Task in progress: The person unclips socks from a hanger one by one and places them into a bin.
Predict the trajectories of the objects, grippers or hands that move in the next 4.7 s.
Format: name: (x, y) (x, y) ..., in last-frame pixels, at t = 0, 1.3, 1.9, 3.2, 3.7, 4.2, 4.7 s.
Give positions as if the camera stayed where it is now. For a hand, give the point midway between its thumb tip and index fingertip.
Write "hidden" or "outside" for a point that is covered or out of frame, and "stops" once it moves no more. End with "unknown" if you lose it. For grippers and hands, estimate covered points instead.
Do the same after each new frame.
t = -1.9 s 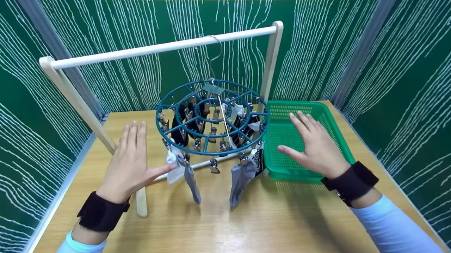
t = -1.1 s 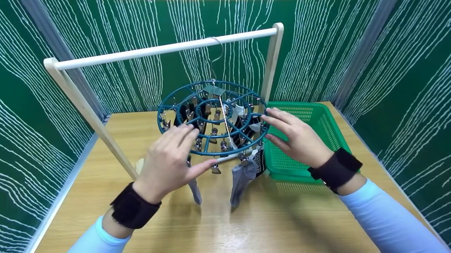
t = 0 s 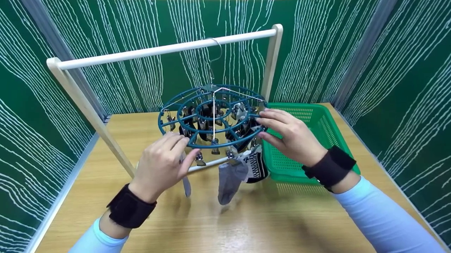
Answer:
left hand: (203, 145) (218, 154) (228, 154) stops
right hand: (267, 127) (260, 130) (261, 131) (245, 177) (234, 177) stops

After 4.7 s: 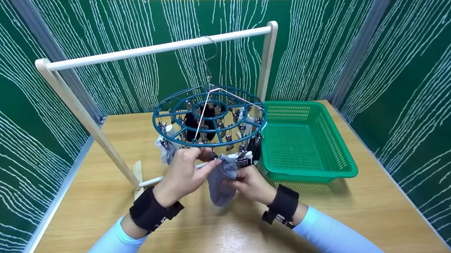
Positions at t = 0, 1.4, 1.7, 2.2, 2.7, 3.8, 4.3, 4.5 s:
gray sock: (222, 181) (256, 186) (268, 174) (289, 143) (294, 125) (283, 148) (279, 158) (278, 159)
right hand: (232, 180) (260, 174) (275, 159) (299, 130) (306, 112) (295, 137) (286, 151) (287, 150)

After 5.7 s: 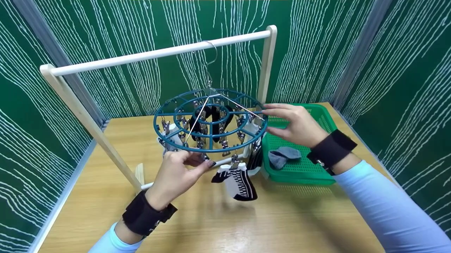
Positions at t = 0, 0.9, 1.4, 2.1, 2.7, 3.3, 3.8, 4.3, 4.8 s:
left hand: (219, 160) (207, 159) (208, 146) (203, 147) (225, 159) (230, 159) stops
right hand: (274, 119) (269, 127) (269, 130) (265, 132) (264, 133) (264, 132) (268, 130) (272, 150) (248, 175)

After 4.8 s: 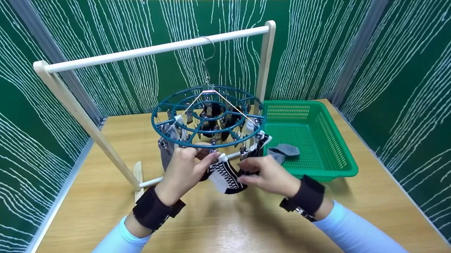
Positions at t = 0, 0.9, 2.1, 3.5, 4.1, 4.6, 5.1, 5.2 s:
black and white checker-patterned sock: (225, 176) (226, 178) (252, 187) (292, 123) (288, 138) (287, 146) (287, 154) (287, 154)
left hand: (226, 153) (226, 151) (221, 152) (218, 149) stops
right hand: (247, 172) (236, 179) (264, 171) (306, 112) (304, 126) unknown

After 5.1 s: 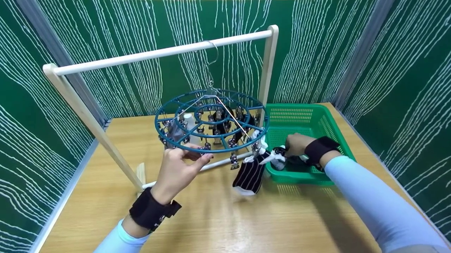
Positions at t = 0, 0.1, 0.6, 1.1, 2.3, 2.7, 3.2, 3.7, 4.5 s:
left hand: (219, 152) (218, 152) (213, 152) (209, 150) (212, 144) (207, 143) (198, 141) (195, 140) (230, 156)
right hand: (297, 153) (293, 149) (287, 127) (277, 120) (273, 125) (270, 129) (267, 128) (263, 132) (263, 132)

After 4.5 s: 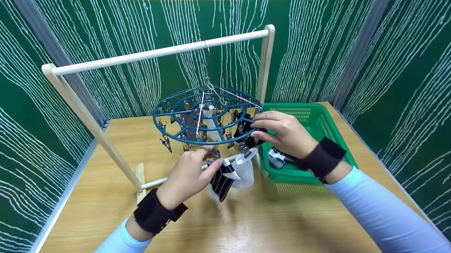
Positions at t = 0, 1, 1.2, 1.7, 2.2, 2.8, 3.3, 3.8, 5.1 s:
black sock with white stripes: (222, 181) (222, 181) (222, 181) (222, 181) (223, 178) (227, 176) (230, 175) (245, 188) (297, 139)
right hand: (261, 130) (269, 139) (269, 152) (256, 175) (240, 181) (240, 177) (243, 175) (251, 175) (304, 128)

